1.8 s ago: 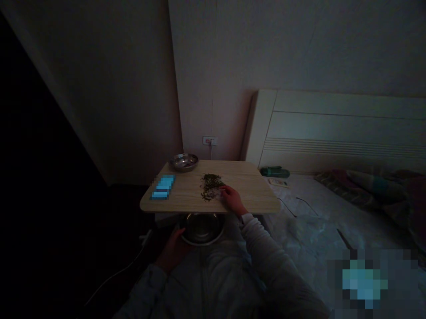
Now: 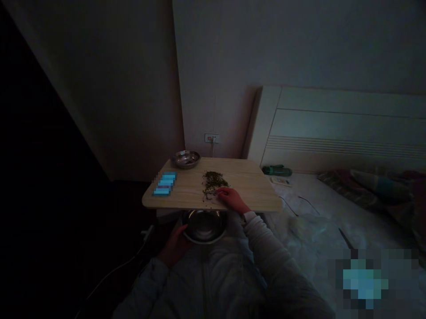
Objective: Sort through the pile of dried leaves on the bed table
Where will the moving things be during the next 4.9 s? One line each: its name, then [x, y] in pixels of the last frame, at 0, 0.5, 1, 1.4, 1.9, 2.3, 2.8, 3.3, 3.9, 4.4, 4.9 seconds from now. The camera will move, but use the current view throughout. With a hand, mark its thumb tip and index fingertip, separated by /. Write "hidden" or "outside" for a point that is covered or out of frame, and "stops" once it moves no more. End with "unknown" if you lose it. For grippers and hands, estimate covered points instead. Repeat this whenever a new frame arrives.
small clear plastic scraper: [211, 194] [211, 196] [210, 197] [210, 198] [214, 190] [217, 185] [217, 189] [216, 189] [216, 189] [214, 190] [213, 193]
right hand: [218, 196]/[214, 193] [217, 196]/[213, 194] [216, 198]/[212, 195] [215, 199]/[212, 197] [219, 189]/[221, 192] [222, 187]/[221, 188] [223, 189]/[219, 187] [222, 190]/[219, 187] [221, 191]/[219, 188] [220, 191]/[217, 189] [219, 193]/[216, 191]

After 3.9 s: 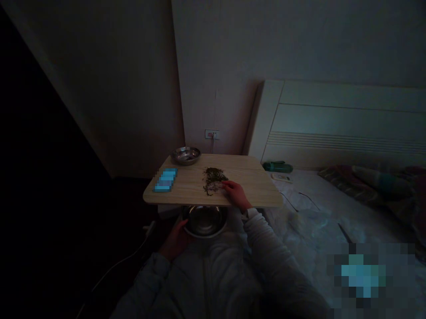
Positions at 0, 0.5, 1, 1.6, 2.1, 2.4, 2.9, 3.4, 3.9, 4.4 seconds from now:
small clear plastic scraper: [216, 185] [215, 186] [214, 189] [214, 191] [213, 192] [213, 193] [212, 193] [212, 194] [212, 195] [214, 193]
right hand: [222, 187]/[219, 184] [221, 187]/[217, 185] [220, 189]/[216, 187] stops

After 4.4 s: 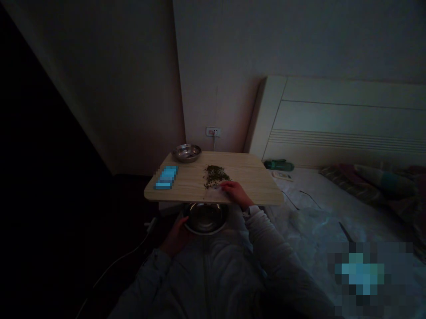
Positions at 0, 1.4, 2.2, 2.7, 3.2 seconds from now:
steel bowl: [206, 217] hidden [208, 223] [211, 227] [208, 221]
small clear plastic scraper: [215, 191] [211, 193] [226, 176] stops
right hand: [222, 188]/[218, 188] [218, 192]/[215, 191] [232, 176]/[230, 177] stops

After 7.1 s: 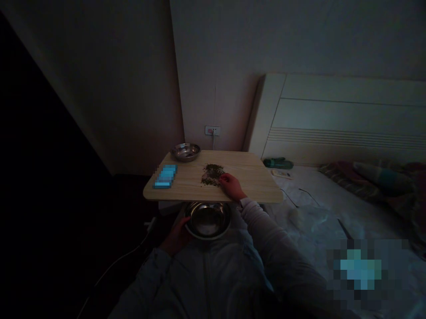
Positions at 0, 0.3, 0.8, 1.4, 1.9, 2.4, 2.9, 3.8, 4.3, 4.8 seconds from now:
steel bowl: [207, 220] [207, 219] [206, 217] [205, 218] [206, 217] [206, 217] [206, 218] [207, 219] [208, 231] [183, 199]
small clear plastic scraper: [214, 178] [213, 179] [212, 180] [212, 180] [215, 181] [212, 185] [210, 188] [211, 193] [222, 181] [223, 179]
right hand: [218, 180]/[218, 180] [217, 181]/[217, 181] [215, 183]/[216, 183] [216, 183]/[217, 183] [220, 184]/[220, 184] [217, 187]/[218, 187] [217, 191]/[217, 190] [219, 194]/[219, 193] [226, 183]/[227, 182] [227, 181]/[227, 182]

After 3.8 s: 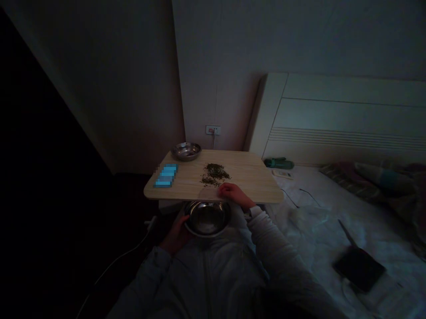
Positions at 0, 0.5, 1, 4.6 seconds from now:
steel bowl: [207, 218] [208, 230] [183, 198] [181, 183]
small clear plastic scraper: [211, 192] [222, 180] stops
left hand: [191, 217]/[194, 214] [189, 221]/[190, 222] [166, 206]/[169, 199] unknown
right hand: [219, 194]/[220, 193] [227, 182]/[228, 182] stops

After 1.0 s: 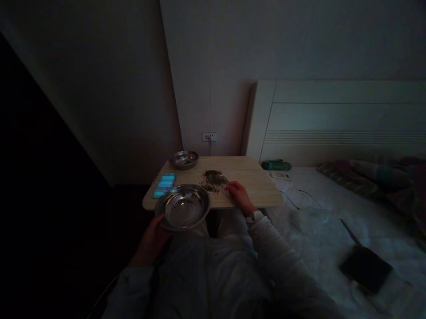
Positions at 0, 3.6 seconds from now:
steel bowl: [182, 207] [180, 192]

